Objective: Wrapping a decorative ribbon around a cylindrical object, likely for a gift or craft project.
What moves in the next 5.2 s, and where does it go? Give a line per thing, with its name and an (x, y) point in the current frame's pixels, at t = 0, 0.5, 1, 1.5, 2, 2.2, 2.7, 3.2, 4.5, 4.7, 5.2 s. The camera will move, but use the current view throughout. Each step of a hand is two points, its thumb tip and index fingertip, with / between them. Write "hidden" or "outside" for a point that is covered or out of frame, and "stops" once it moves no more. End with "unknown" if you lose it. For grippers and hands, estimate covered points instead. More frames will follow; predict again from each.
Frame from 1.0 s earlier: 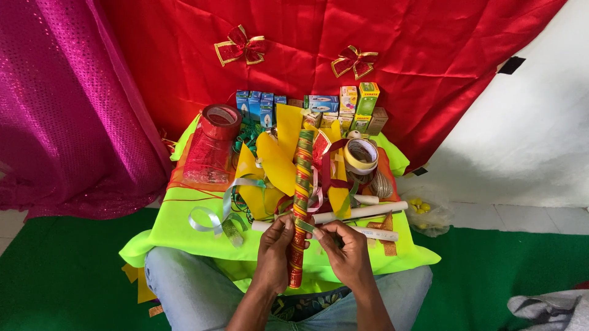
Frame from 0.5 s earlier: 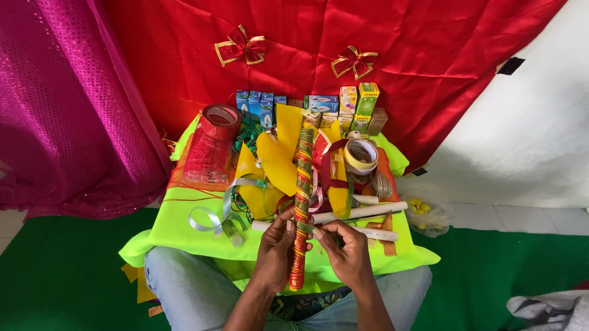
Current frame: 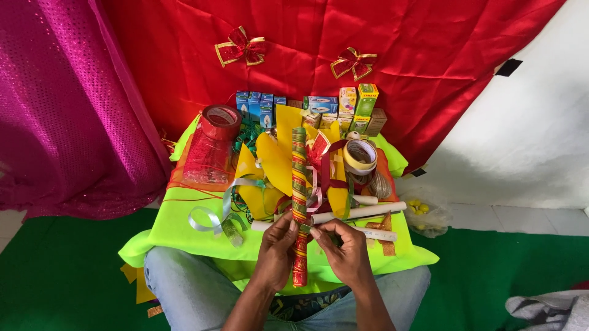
red and yellow patterned tube: (299, 207) (299, 209) (296, 211) (295, 211) (291, 209) (290, 209) (288, 212) (283, 213) (266, 208) (264, 209) (262, 212)
sheer green ribbon: (306, 229) (306, 230) (305, 232) (306, 231) (305, 232) (304, 232) (305, 231) (311, 233) (300, 230) (299, 231) (294, 232)
left hand: (295, 223)/(303, 211) (298, 224)/(309, 210) (293, 225)/(303, 213) (296, 226)/(303, 215) (298, 229)/(303, 214) (295, 228)/(301, 213) (297, 233)/(299, 210) (296, 230)/(298, 207) (293, 226)/(288, 209) (292, 226)/(285, 210) (293, 230)/(286, 216)
right hand: (315, 233)/(316, 234) (312, 235)/(313, 235) (310, 237)/(313, 237) (311, 236)/(314, 238) (312, 236)/(314, 238) (313, 237)/(314, 238) (314, 236)/(315, 240) (321, 228)/(323, 222) (299, 248)/(308, 225) stops

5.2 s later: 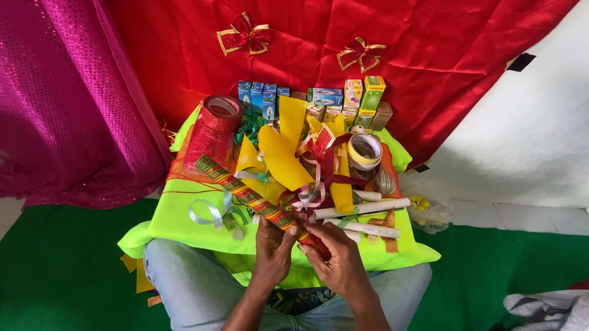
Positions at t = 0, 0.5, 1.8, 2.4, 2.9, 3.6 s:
red and yellow patterned tube: (263, 208) (266, 201) (254, 199) (258, 203) (255, 206) (254, 208)
sheer green ribbon: (296, 228) (295, 216) (318, 230) (329, 225) (318, 228) (331, 230)
left hand: (295, 226)/(288, 211) (293, 215)/(288, 196) (289, 206)/(282, 192) (292, 217)/(287, 200) (284, 221)/(286, 207) (289, 222)/(285, 214)
right hand: (302, 247)/(307, 224) (308, 241)/(323, 208) (326, 243)/(321, 233) (343, 231)/(338, 212) (340, 230)/(321, 225) (345, 225)/(347, 217)

